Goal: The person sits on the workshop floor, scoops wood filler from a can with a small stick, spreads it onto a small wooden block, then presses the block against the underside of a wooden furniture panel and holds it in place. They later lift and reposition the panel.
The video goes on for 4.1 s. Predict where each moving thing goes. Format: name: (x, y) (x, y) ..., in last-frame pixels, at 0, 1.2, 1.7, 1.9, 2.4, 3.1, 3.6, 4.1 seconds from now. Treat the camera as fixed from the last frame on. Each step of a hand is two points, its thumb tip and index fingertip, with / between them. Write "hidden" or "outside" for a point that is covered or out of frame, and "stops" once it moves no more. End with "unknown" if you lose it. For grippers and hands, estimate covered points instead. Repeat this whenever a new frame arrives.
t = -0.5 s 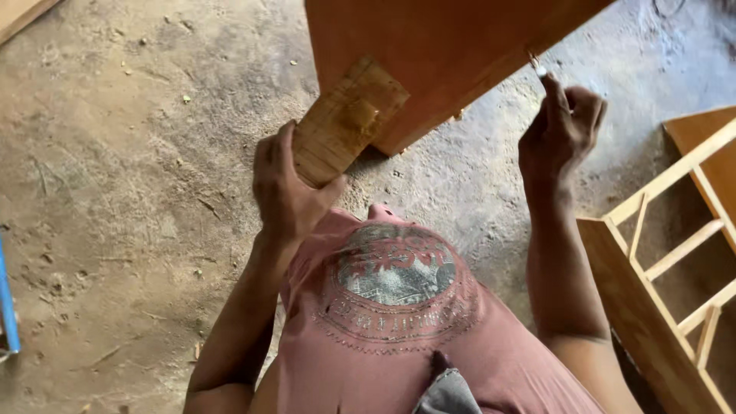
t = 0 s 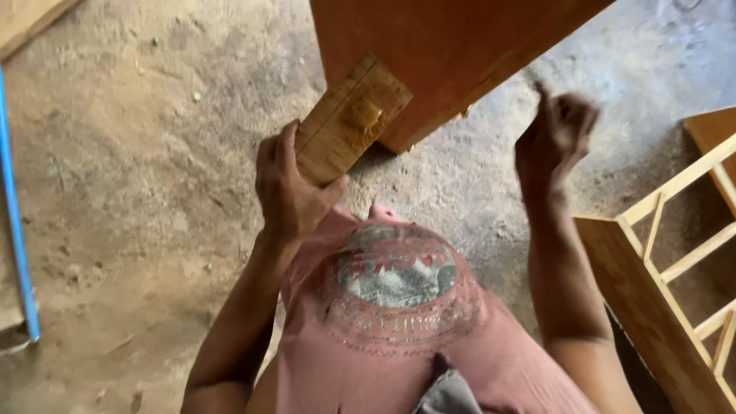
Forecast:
small wooden block with filler: (352, 120) (513, 170) (674, 105) (693, 44) outside outside outside outside
dark-handled putty knife: (539, 84) (589, 250) outside outside outside outside outside outside
left hand: (341, 175)/(295, 120) (471, 198)/(481, 141) (624, 146)/(623, 86) (658, 87)/(646, 37) outside outside outside outside
right hand: (551, 108)/(531, 79) (549, 267)/(557, 259) (663, 208)/(662, 199) (708, 151)/(707, 141) outside outside outside outside

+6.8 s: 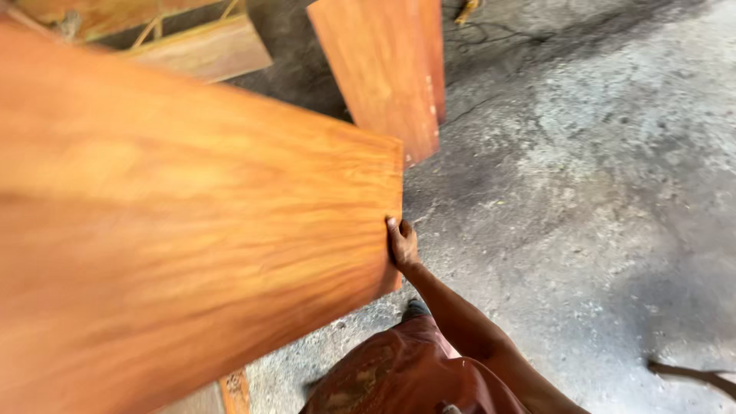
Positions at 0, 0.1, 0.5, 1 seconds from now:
orange-brown stained wooden panel: (195, 219) (220, 163) (436, 48) (397, 102)
right hand: (385, 213)/(382, 224) (402, 189)/(407, 194) (523, 61)/(552, 32) (449, 89)/(460, 81)

